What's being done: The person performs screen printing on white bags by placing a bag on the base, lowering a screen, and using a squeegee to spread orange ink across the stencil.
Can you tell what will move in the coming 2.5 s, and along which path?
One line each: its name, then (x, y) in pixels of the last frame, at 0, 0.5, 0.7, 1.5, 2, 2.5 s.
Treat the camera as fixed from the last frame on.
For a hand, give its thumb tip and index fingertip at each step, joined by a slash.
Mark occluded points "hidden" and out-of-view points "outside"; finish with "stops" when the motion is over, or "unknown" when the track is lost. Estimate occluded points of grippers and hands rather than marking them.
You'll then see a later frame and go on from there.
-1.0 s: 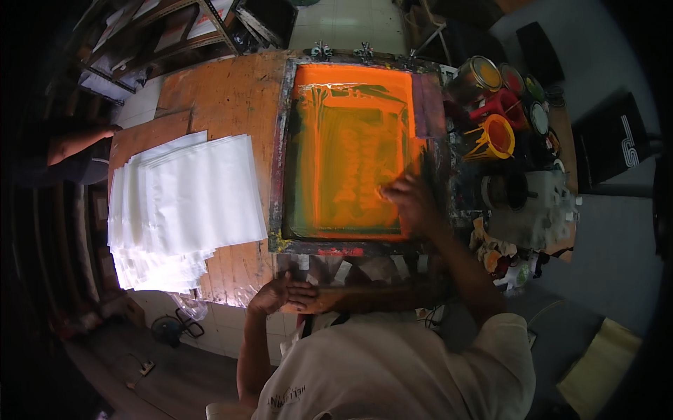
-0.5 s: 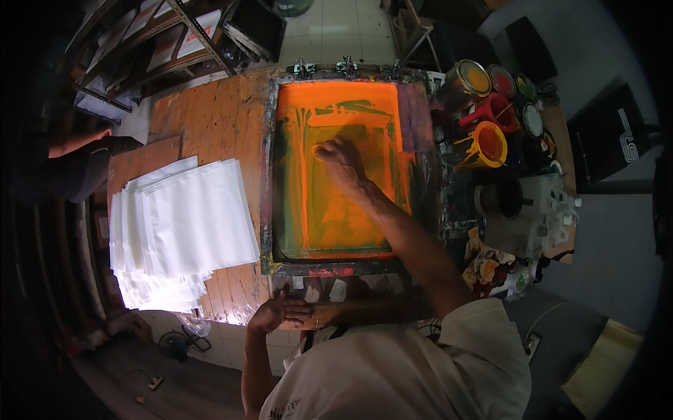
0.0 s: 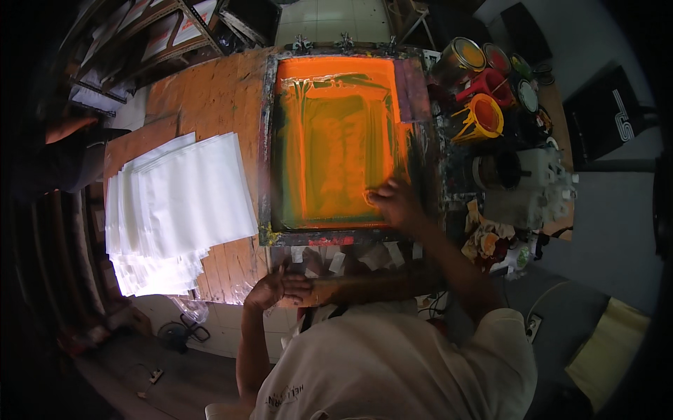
small orange-stained wiping rag: (371, 196) (331, 207) (356, 140) (362, 119) (453, 57) (501, 67)
left hand: (278, 264)/(302, 277) (280, 263)/(303, 275) (280, 265)/(304, 276) (278, 265)/(301, 275) (274, 263)/(296, 275) (267, 260)/(289, 274)
right hand: (381, 198)/(371, 191) (347, 211)/(335, 210) (364, 143)/(354, 138) (363, 123)/(355, 120) (457, 70)/(451, 56) (523, 135)/(525, 119)

